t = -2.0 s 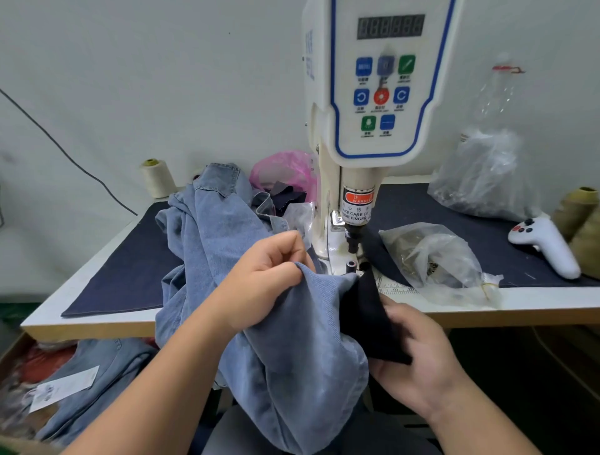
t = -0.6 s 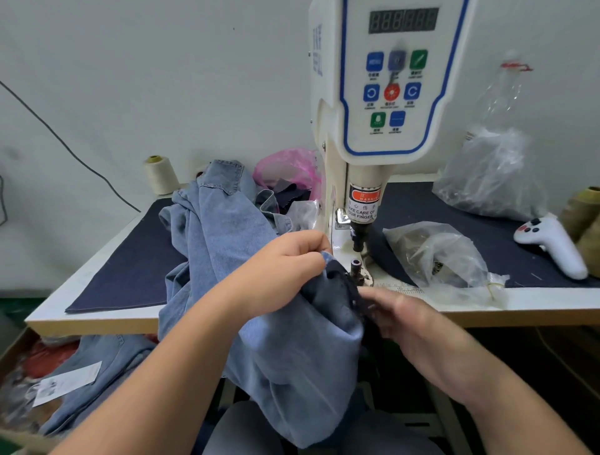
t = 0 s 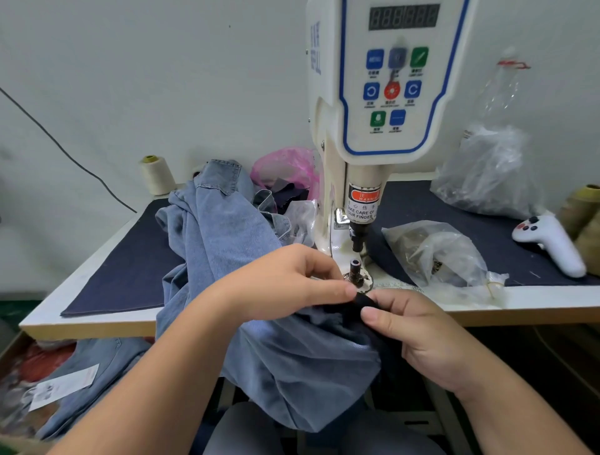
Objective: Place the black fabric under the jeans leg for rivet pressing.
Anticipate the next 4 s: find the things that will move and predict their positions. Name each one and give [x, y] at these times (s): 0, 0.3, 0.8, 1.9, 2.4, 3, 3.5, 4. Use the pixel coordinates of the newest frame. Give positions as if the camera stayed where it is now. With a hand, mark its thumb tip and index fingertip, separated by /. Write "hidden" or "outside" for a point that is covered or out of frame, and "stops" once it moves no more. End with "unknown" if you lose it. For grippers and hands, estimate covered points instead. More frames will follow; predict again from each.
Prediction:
light blue jeans: [248, 300] [248, 296] [251, 286] [254, 281] [248, 283] [247, 278] stops
black fabric piece: [358, 317] [352, 306] [357, 286] [352, 276] [367, 289] [359, 282] [351, 316] [355, 322]
left hand: [361, 291]/[340, 304] [348, 279]/[335, 293] [329, 273]/[311, 285] [340, 279]/[325, 273] [327, 291]/[315, 279] [335, 270]/[331, 261] [337, 295]/[343, 285] [329, 290]/[349, 288]
right hand: [355, 311]/[340, 314] [363, 313]/[351, 316] [381, 287]/[380, 276] [360, 300]/[362, 313] [374, 287]/[358, 269] [375, 280]/[373, 281] [351, 311]/[341, 310] [373, 325]/[372, 320]

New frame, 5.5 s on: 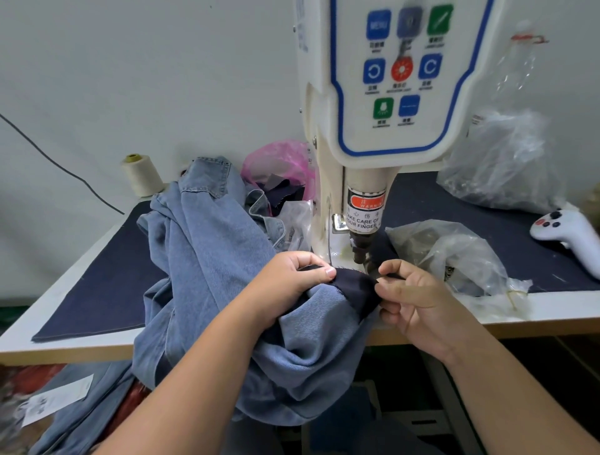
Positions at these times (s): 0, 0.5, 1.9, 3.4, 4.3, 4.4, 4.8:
right hand: [374, 292]/[377, 272] [371, 293]/[380, 272] [378, 283]/[397, 280] [376, 285]/[399, 283] [377, 284]/[401, 284] stops

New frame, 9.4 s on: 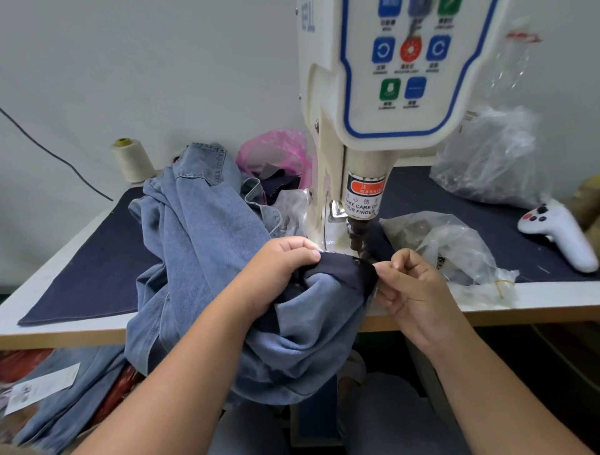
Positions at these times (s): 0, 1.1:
light blue jeans: [230, 276] [214, 281]
black fabric piece: [348, 271] [252, 342]
left hand: [323, 257]/[324, 263] [217, 264]/[171, 234]
right hand: [377, 270]/[397, 271] [288, 343]/[273, 345]

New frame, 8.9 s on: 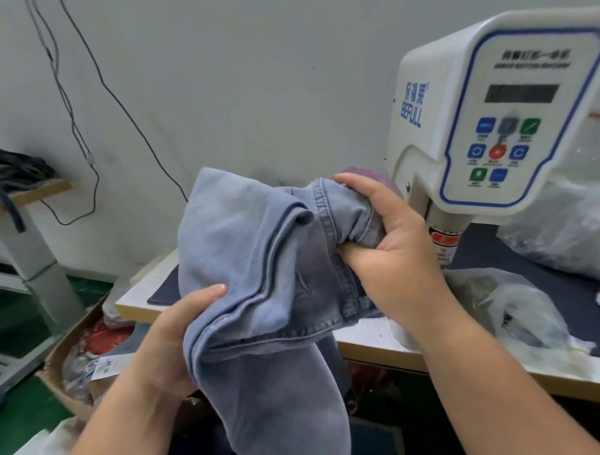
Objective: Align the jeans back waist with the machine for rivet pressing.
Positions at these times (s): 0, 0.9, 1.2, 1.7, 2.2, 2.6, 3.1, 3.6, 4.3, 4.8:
light blue jeans: [267, 286] [183, 196] [219, 176] [258, 257] stops
left hand: [205, 268]/[253, 269] [181, 190]/[185, 191] [221, 158]/[215, 162] [273, 240]/[238, 209] [352, 261]/[356, 261] [344, 268]/[348, 264] [348, 250]/[355, 256] [391, 269]/[397, 272] [415, 290]/[419, 294] [418, 291]/[424, 296]
right hand: [341, 243]/[328, 184] [267, 167]/[282, 115] [281, 245]/[287, 197] [415, 317]/[409, 299] [515, 340]/[506, 340] [517, 342]/[513, 340] [509, 321]/[507, 331] [517, 318]/[510, 326] [520, 330]/[515, 329] [521, 332]/[514, 329]

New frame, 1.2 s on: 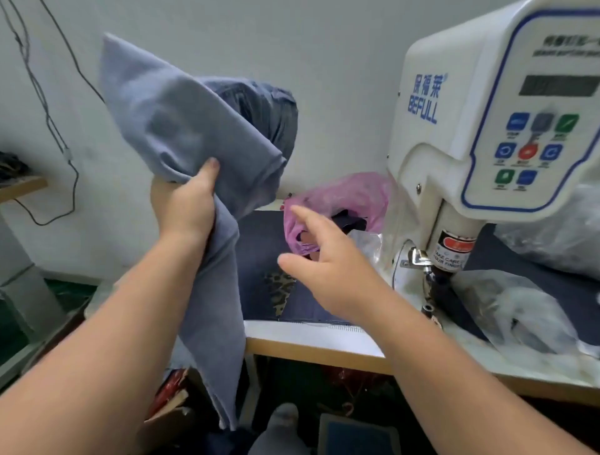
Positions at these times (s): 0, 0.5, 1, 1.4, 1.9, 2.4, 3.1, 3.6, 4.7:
light blue jeans: [211, 178] [253, 264] stops
small metal rivet: hidden hidden hidden hidden hidden hidden [424, 299] [428, 304] [433, 316]
left hand: [212, 157]/[205, 161] [268, 244]/[229, 211] [351, 264]/[354, 264] [342, 272]/[346, 266] [347, 253]/[354, 259] [394, 274]/[401, 277] [420, 297]/[425, 301] [423, 298]/[430, 304] [433, 318]/[439, 325]
right hand: [280, 254]/[286, 200] [425, 329]/[420, 311] [522, 345]/[513, 346] [525, 348]/[520, 345] [514, 325]/[514, 337] [522, 322]/[515, 330] [526, 335]/[521, 334] [527, 337]/[520, 334] [430, 324]/[430, 320]

